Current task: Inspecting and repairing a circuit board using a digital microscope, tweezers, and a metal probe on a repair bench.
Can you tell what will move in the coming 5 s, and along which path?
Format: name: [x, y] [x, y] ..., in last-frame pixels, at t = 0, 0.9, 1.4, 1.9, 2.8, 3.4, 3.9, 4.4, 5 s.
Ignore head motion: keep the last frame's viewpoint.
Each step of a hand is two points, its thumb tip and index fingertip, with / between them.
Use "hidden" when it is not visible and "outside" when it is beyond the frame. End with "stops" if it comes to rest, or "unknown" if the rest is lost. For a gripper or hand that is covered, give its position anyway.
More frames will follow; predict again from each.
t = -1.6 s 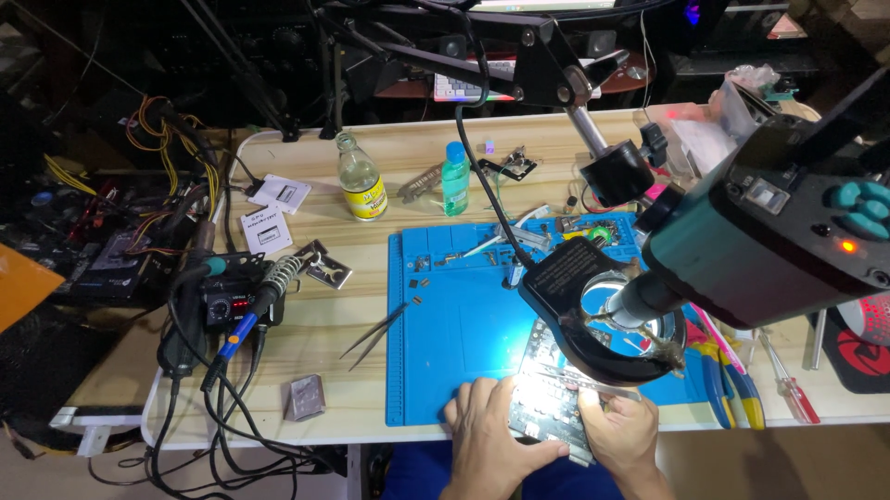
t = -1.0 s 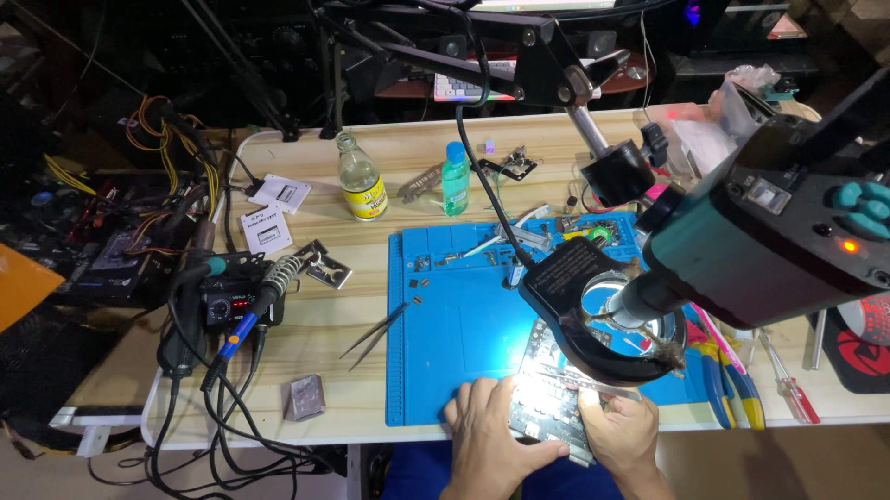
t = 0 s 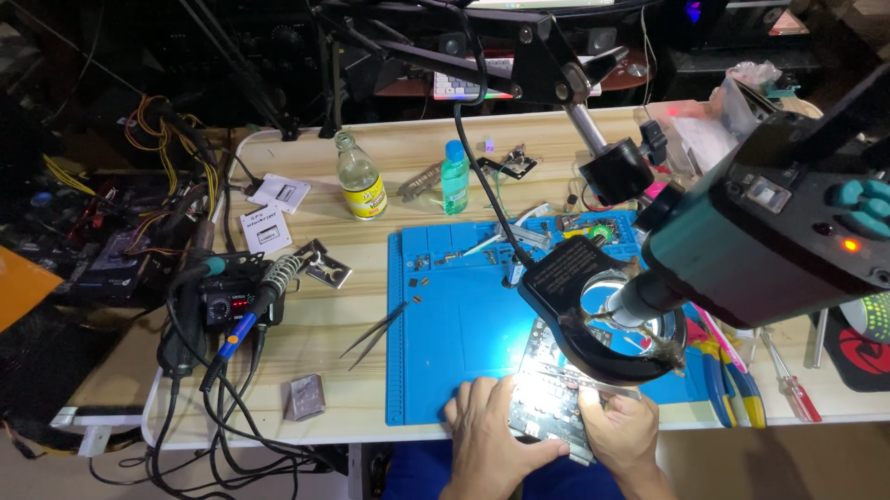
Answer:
silver metal probe: [601, 387] [601, 388] [601, 388] [601, 388] [608, 393] [610, 398] [620, 405] [611, 399] [604, 397]
right hand: [589, 388]/[582, 379] [591, 387]/[580, 387] [591, 387]/[579, 386] [590, 387]/[584, 392] [599, 389]/[593, 392] [600, 394]/[600, 384] [601, 398]/[607, 393] [596, 398]/[600, 389] [597, 399]/[596, 381]

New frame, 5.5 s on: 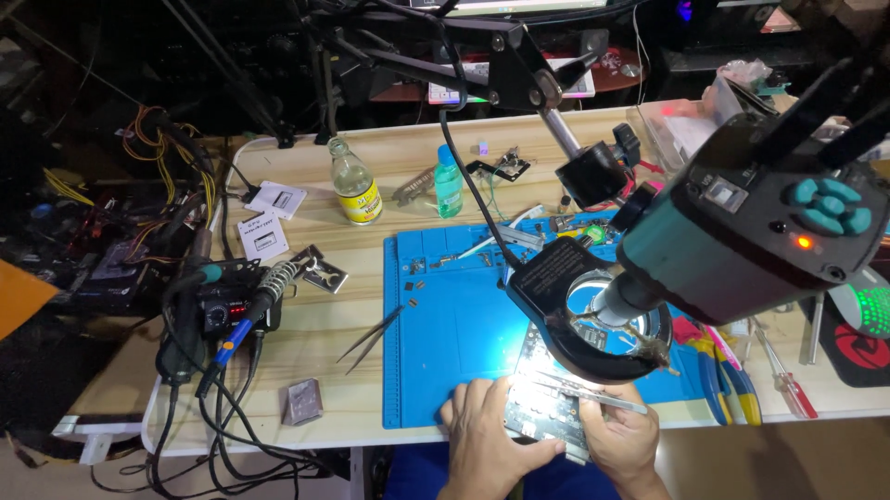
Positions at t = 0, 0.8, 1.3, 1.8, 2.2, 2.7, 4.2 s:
right hand: [591, 398]/[590, 386] [595, 387]/[590, 383] [596, 387]/[594, 381] [596, 388]/[580, 392] [595, 389]/[581, 394] [594, 390]/[576, 395] [588, 385]/[570, 391]

